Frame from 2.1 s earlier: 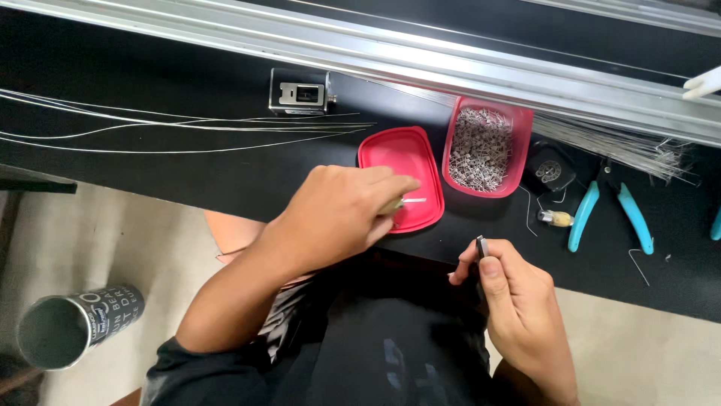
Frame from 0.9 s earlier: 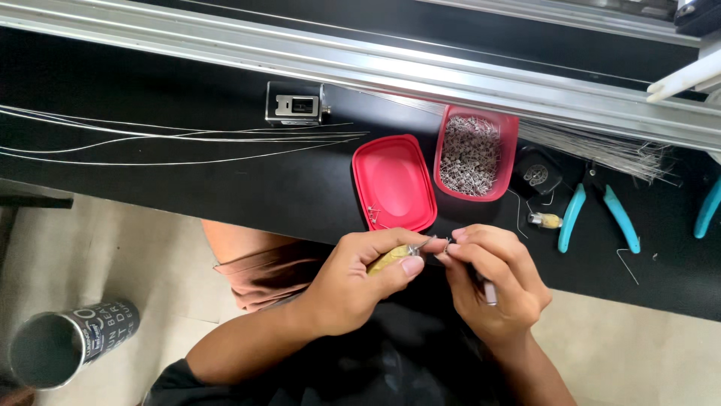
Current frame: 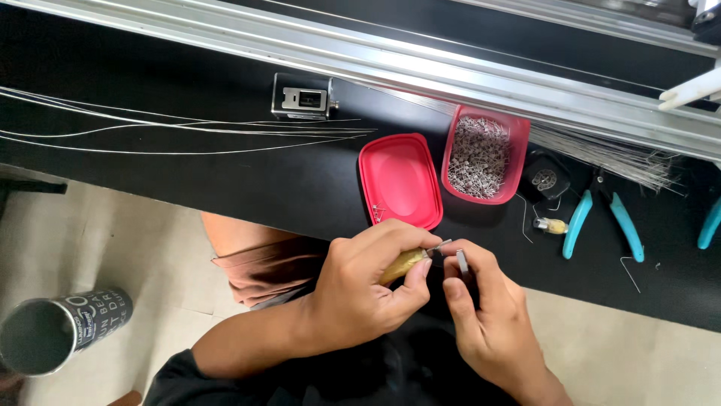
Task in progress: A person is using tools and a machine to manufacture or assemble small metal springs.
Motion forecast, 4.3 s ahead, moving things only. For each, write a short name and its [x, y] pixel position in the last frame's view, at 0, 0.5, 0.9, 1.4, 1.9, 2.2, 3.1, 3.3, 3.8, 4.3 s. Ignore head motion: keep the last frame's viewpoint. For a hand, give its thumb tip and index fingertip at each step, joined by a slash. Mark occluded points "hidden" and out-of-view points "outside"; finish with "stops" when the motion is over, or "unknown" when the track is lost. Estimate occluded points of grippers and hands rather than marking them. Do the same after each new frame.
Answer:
yellow-handled pin tool: [406, 263] [430, 253] [403, 262] [404, 262] [408, 257] [419, 259] [384, 204] [384, 195] [373, 208] [370, 210]
black-handled flat-nose pliers: [465, 268] [446, 260] [434, 257] [437, 258] [445, 254] [456, 252] [486, 277] [488, 277] [480, 274] [477, 271]
small metal spring: [430, 251] [430, 249] [429, 248] [432, 251] [440, 247] [450, 247] hidden hidden hidden hidden
left hand: [421, 260]/[434, 243] [425, 258]/[438, 245] [417, 257]/[422, 241] [424, 259]/[430, 244] [425, 257]/[436, 242] [436, 258]/[447, 243] [379, 212]/[367, 212] [384, 206]/[370, 204] [378, 215]/[362, 214] [377, 215]/[370, 214]
right hand: [448, 281]/[443, 247] [450, 271]/[431, 267] [441, 269]/[427, 262] [441, 268]/[432, 277] [450, 264]/[435, 268] [462, 261]/[449, 272] [469, 291]/[455, 272] [471, 290]/[458, 275] [466, 287]/[451, 270] [456, 281]/[442, 264]

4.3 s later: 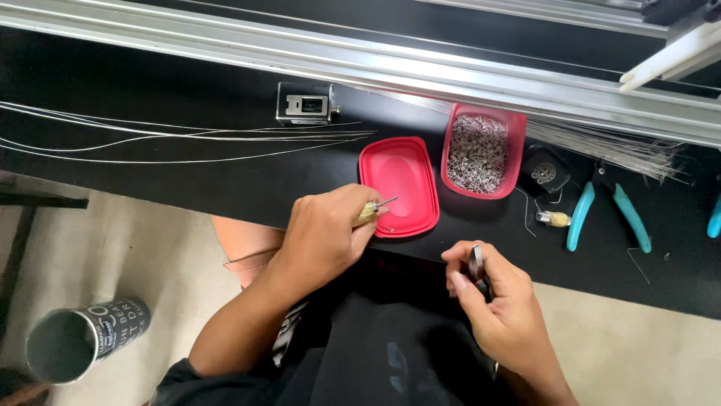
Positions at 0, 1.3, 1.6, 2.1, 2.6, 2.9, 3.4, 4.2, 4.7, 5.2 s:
yellow-handled pin tool: [368, 211] [406, 266] [401, 266] [398, 269] [395, 263] [394, 260] [388, 261] [396, 262] [402, 233] [356, 200]
black-handled flat-nose pliers: [477, 268] [481, 247] [471, 263] [444, 262] [446, 264] [456, 264] [428, 259] [431, 257] [468, 255] [461, 269]
small metal spring: hidden [453, 246] [442, 252] [435, 253] [431, 247] [429, 243] [420, 246] [426, 246] [435, 227] hidden
left hand: [375, 216]/[368, 215] [430, 265]/[448, 246] [419, 265]/[432, 244] [419, 265]/[431, 248] [410, 253]/[429, 245] [410, 258]/[422, 238] [405, 258]/[415, 243] [413, 262]/[422, 244] [419, 232]/[430, 212] [361, 208]/[368, 192]
right hand: [455, 279]/[441, 263] [456, 253]/[462, 237] [454, 284]/[453, 231] [449, 274]/[434, 264] [454, 274]/[435, 262] [454, 278]/[432, 263] [432, 274]/[419, 253] [438, 271]/[425, 272] [469, 268]/[448, 259] [469, 280]/[447, 282]

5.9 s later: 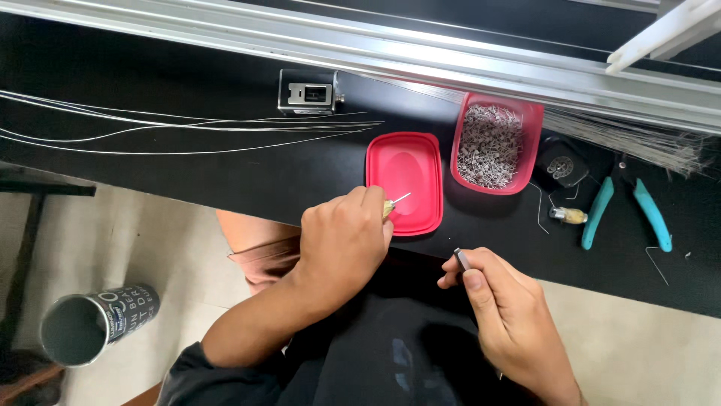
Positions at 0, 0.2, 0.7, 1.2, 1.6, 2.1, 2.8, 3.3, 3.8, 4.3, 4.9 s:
yellow-handled pin tool: [389, 208] [388, 205] [386, 203] [386, 241] [396, 248] [387, 247] [397, 255] [405, 261] [406, 262] [405, 255] [397, 195]
black-handled flat-nose pliers: [463, 261] [465, 259] [446, 248] [483, 222] [474, 226] [468, 228] [442, 248] [439, 256] [443, 255] [446, 247] [491, 260]
small metal spring: hidden hidden hidden [445, 219] [449, 225] [425, 230] [431, 239] [435, 245] [438, 249] [438, 242] hidden
left hand: [382, 213]/[371, 219] [382, 212]/[374, 210] [419, 210]/[415, 213] [414, 229]/[428, 204] [423, 247]/[437, 227] [411, 244]/[426, 225] [414, 251]/[426, 240] [415, 258]/[422, 241] [423, 261]/[430, 246] [423, 254]/[433, 239] [391, 198]/[391, 197]
right hand: [470, 273]/[448, 273] [471, 270]/[451, 271] [421, 220]/[427, 209] [452, 218]/[451, 216] [451, 227]/[452, 220] [451, 247]/[462, 202] [449, 260]/[431, 252] [448, 270]/[434, 263] [448, 268]/[437, 266] [453, 256]/[447, 276] [474, 268]/[474, 283]

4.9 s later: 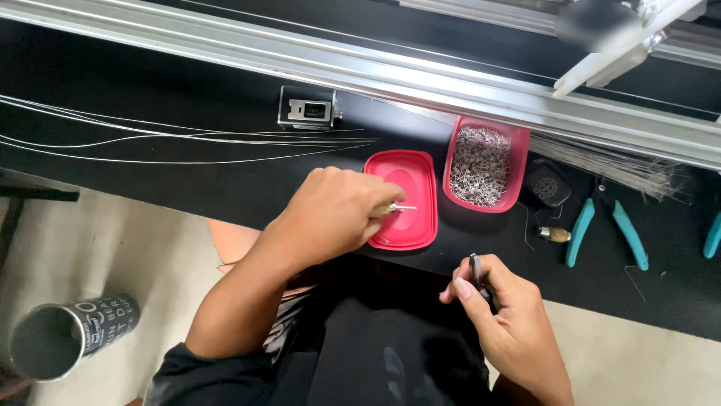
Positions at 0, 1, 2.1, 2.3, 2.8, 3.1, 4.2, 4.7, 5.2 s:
yellow-handled pin tool: [386, 209] [404, 282] [394, 272] [393, 269] [399, 269] [399, 266] [402, 256] [404, 255] [402, 278]
black-handled flat-nose pliers: [477, 274] [512, 278] [431, 266] [433, 261] [434, 262] [438, 257] [481, 267] [496, 274] [504, 273]
small metal spring: hidden [457, 265] [423, 256] [426, 253] [428, 253] [429, 251] hidden hidden hidden
left hand: [381, 212]/[381, 211] [429, 280]/[450, 256] [407, 264]/[417, 249] [412, 268]/[423, 251] [416, 268]/[424, 251] [415, 267]/[425, 248] [381, 232]/[376, 247] [440, 272]/[435, 272] [430, 277]/[448, 258]
right hand: [461, 282]/[461, 296] [472, 266]/[471, 260] [435, 278]/[423, 265] [437, 275]/[423, 271] [440, 276]/[427, 275] [445, 268]/[430, 274] [482, 276]/[462, 278] [451, 271]/[446, 263] [460, 260]/[463, 258]

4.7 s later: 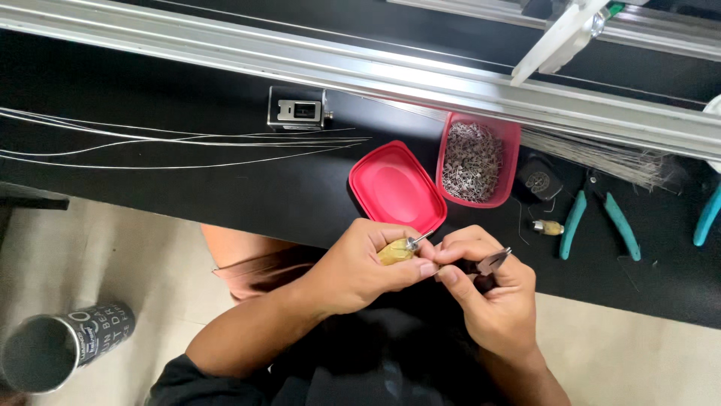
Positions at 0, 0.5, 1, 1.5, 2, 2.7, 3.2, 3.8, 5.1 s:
yellow-handled pin tool: [397, 250] [394, 273] [392, 263] [392, 262] [392, 262] [392, 263] [402, 219] [393, 255] [402, 219]
black-handled flat-nose pliers: [488, 266] [497, 265] [470, 259] [439, 255] [430, 259] [433, 259] [482, 257] [462, 238] [488, 242]
red plastic lid: [397, 189] [397, 189] [397, 189] [397, 189] [397, 189] [397, 189] [397, 189] [397, 189] [408, 156]
small metal spring: [437, 267] [445, 255] [432, 249] [428, 248] [423, 247] [425, 250] [430, 216] hidden hidden
left hand: [433, 266]/[428, 267] [422, 272]/[439, 251] [416, 263]/[428, 248] [412, 252]/[426, 244] [411, 253]/[420, 240] [410, 263]/[419, 244] [418, 226]/[430, 212] [399, 250]/[388, 249] [408, 227]/[419, 210]
right hand: [443, 265]/[438, 257] [453, 254]/[455, 252] [439, 289]/[456, 225] [444, 267]/[424, 262] [435, 269]/[422, 258] [435, 268]/[423, 266] [477, 257]/[456, 261] [464, 245]/[466, 223] [529, 195]/[532, 190]

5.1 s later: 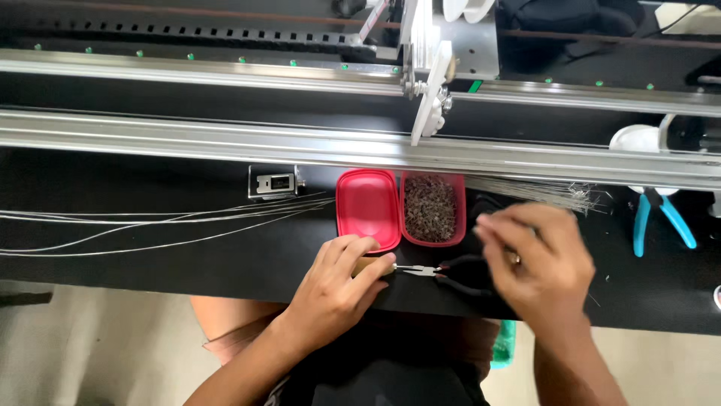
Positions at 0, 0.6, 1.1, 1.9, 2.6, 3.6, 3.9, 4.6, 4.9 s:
left hand: [380, 273]/[387, 257] [306, 122]/[314, 117] [317, 132]/[318, 120] [294, 113]/[303, 118] [295, 115]/[303, 119] [295, 111]/[304, 116] [302, 121]/[311, 117] [326, 122]/[334, 116] [325, 122]/[333, 114]
right hand: [474, 232]/[475, 227] [494, 136]/[495, 138] [519, 137]/[509, 141] [532, 136]/[528, 135] [530, 137]/[528, 136] [527, 134]/[525, 131] [497, 133]/[495, 128] [451, 128]/[447, 122] [449, 127]/[445, 124]

